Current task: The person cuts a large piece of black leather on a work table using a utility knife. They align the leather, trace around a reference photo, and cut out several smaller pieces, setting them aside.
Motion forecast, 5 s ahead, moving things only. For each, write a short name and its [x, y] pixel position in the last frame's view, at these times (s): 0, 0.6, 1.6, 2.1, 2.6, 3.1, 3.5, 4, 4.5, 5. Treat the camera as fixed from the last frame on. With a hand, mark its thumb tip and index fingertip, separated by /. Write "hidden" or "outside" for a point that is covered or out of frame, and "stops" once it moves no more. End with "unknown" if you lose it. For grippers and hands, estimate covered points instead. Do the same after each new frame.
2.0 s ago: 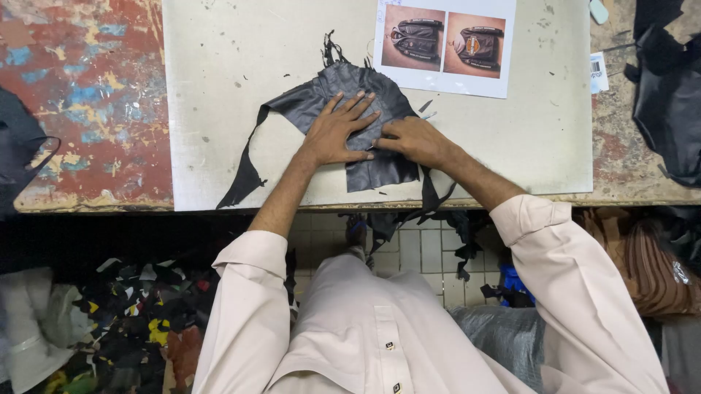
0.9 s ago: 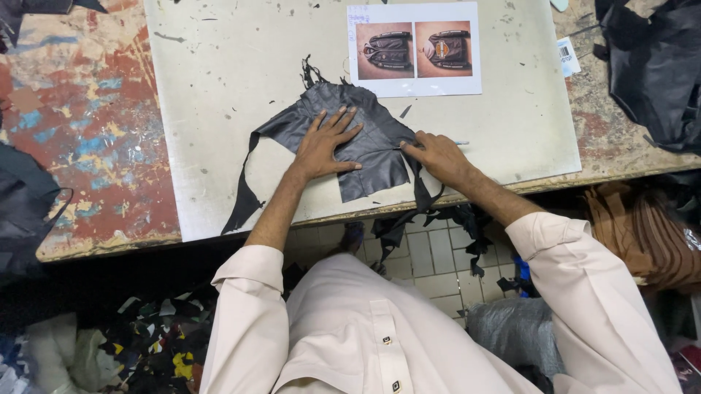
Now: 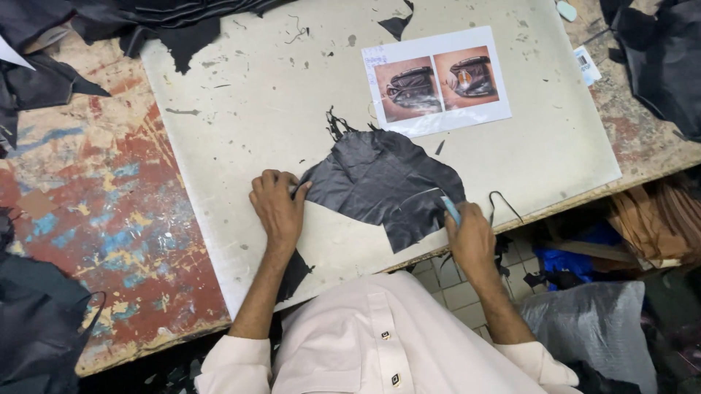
teal utility knife: [450, 209] [517, 187] [402, 219] [392, 204] [395, 202] [384, 207] [374, 204] [383, 204] [370, 193] [370, 171]
small black leather cutout marked 03: [423, 212] [478, 182] [370, 206] [367, 198] [368, 203] [361, 204] [348, 201] [342, 196] [342, 192] [339, 190]
left hand: [309, 187]/[296, 183] [307, 185]/[301, 186] [364, 188]/[372, 175] [347, 181]/[354, 166] [355, 198]/[373, 182] [342, 193]/[348, 178] [335, 217]/[341, 197] [331, 216]/[335, 200] [344, 220]/[353, 198] [345, 223]/[349, 199]
right hand: [449, 213]/[458, 208] [500, 187]/[502, 193] [400, 221]/[392, 199] [397, 207]/[386, 184] [388, 209]/[386, 191] [386, 212]/[373, 196] [379, 208]/[364, 193] [391, 205]/[367, 197] [391, 197]/[365, 188] [365, 209]/[353, 214]

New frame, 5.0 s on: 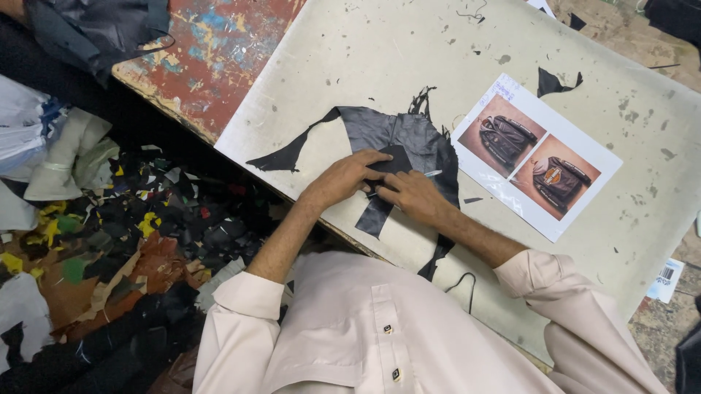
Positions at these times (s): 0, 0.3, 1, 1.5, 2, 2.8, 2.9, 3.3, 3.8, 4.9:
teal utility knife: [425, 175] [440, 173] [378, 151] [400, 141] [428, 135] [386, 197] [380, 188] [396, 210] [537, 226] [617, 249]
small black leather cutout marked 03: [389, 166] [386, 173] [387, 169] [394, 167] [403, 162] [404, 175] [407, 175] [399, 180] [400, 178] [647, 259]
left hand: [368, 191]/[388, 178] [363, 193]/[386, 181] [397, 190]/[398, 178] [390, 184]/[396, 173] [389, 175]/[397, 169] [387, 156]/[415, 160] [383, 160]/[411, 162] [384, 156]/[406, 159] [389, 182]/[366, 172] [577, 215]/[596, 171]
right hand: [393, 198]/[381, 192] [449, 187]/[434, 175] [391, 156]/[377, 145] [414, 148]/[402, 140] [438, 154]/[424, 139] [385, 207]/[390, 193] [378, 192]/[383, 178] [401, 220]/[391, 203] [524, 241]/[542, 223] [674, 281]/[685, 255]

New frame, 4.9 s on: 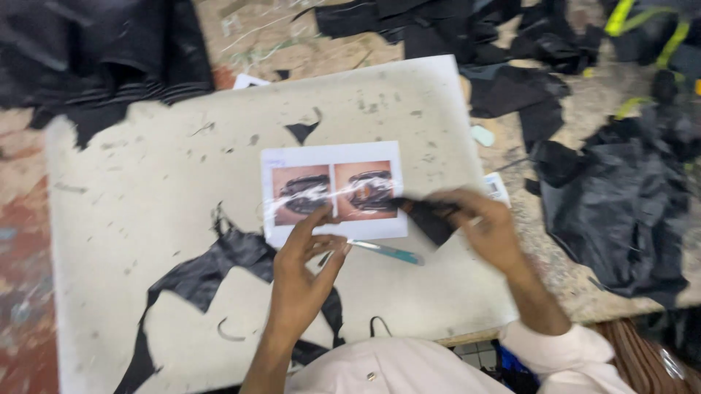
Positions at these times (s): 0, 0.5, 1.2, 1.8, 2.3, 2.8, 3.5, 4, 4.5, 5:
teal utility knife: [383, 251] [361, 241] [361, 251] [442, 211] [523, 243] stops
ragged black leather remnant: [228, 257] [223, 247] [302, 367] hidden hidden hidden hidden hidden hidden hidden
small black leather cutout marked 03: [430, 219] hidden hidden hidden hidden hidden hidden [497, 86] stops
large black leather hide: [616, 208] [616, 208] [616, 208] [616, 208] [616, 208] [616, 208] [447, 285] [323, 294] [316, 275] [371, 256]
left hand: [341, 250]/[326, 211] [183, 268]/[166, 258] outside [168, 366]/[155, 347] [319, 208]/[294, 176] [464, 236]/[467, 218] [347, 329]/[341, 254] [234, 378]/[214, 383] [203, 358]/[181, 354] [206, 278]/[204, 268]
right hand: [456, 219]/[443, 201] [379, 266]/[371, 243] [337, 312]/[327, 294] [445, 237]/[445, 223] outside/[365, 387] [585, 338]/[582, 322] [561, 385]/[547, 374] [491, 262]/[483, 237] [452, 192]/[459, 178] [565, 127]/[571, 94]

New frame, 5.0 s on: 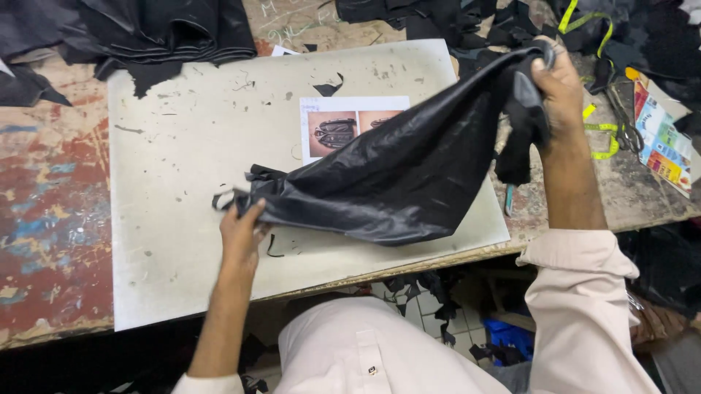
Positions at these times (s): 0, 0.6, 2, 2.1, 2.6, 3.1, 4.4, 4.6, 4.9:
large black leather hide: [405, 170] [179, 42] [252, 180] [257, 178] [261, 187] [255, 179] [241, 169] [245, 166] [239, 159]
jacket reference photo sheet: [348, 125] [348, 125] [348, 125] [348, 125] [348, 125] [363, 132] [500, 108] stops
left hand: [262, 203]/[257, 199] outside [217, 255]/[187, 243] [259, 215]/[234, 195] [409, 258]/[401, 216] [202, 248]/[162, 243] [289, 115]/[277, 71] [294, 98]/[306, 81] [302, 82]/[308, 75]
right hand: [537, 62]/[539, 41] [459, 119]/[438, 100] [380, 259]/[385, 223] [378, 265]/[387, 227] [388, 286]/[377, 256] [386, 159]/[413, 143] [268, 262]/[256, 222] [274, 259]/[257, 218] [273, 238]/[251, 205]

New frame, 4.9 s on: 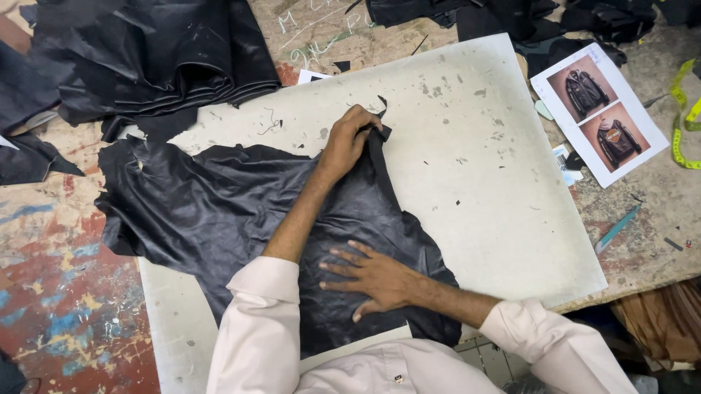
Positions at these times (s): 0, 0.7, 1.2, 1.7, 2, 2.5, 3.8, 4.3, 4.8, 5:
teal utility knife: [617, 229] [617, 229] [617, 229] [617, 229] [617, 229] [617, 229] [598, 239] [613, 252] [623, 242] [617, 239]
large black leather hide: [301, 230] [298, 242] [314, 250] [293, 238] [298, 248] stops
left hand: [367, 132]/[376, 125] [231, 237]/[188, 221] [239, 244]/[198, 234] [425, 291]/[403, 251] [448, 308]/[427, 264] [530, 349]/[503, 287] [548, 329]/[504, 297] [522, 335]/[503, 321] [456, 373]/[428, 376] [448, 371]/[420, 375]
right hand: [354, 323]/[323, 284] [330, 193]/[334, 148] [453, 281]/[461, 249] [456, 311]/[466, 311] [465, 324]/[475, 296] [553, 311]/[549, 282] [615, 230]/[620, 210] [625, 240]/[631, 229] [638, 260]/[633, 233] [630, 255]/[633, 230]

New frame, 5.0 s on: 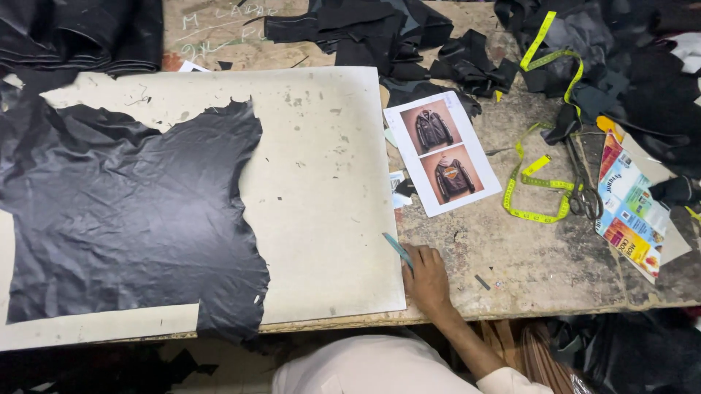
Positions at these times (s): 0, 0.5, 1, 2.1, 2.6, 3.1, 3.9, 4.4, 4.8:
teal utility knife: [399, 250] [400, 246] [399, 245] [414, 253] [413, 249] [402, 245] [391, 251] [397, 270] [397, 270]
large black leather hide: [126, 208] [126, 208] [126, 208] [126, 208] [126, 208] [126, 208] [126, 208] [133, 199] [201, 225]
left hand: [230, 351]/[211, 353] [217, 357]/[199, 358] [204, 356]/[186, 357] unknown
right hand: [405, 265]/[407, 242] [408, 263]/[409, 242] [408, 262]/[409, 243] [420, 268]/[420, 251] [412, 266]/[419, 246] [411, 260]/[413, 245] [398, 255]/[404, 243] [348, 282]/[348, 264] [332, 273]/[308, 283]

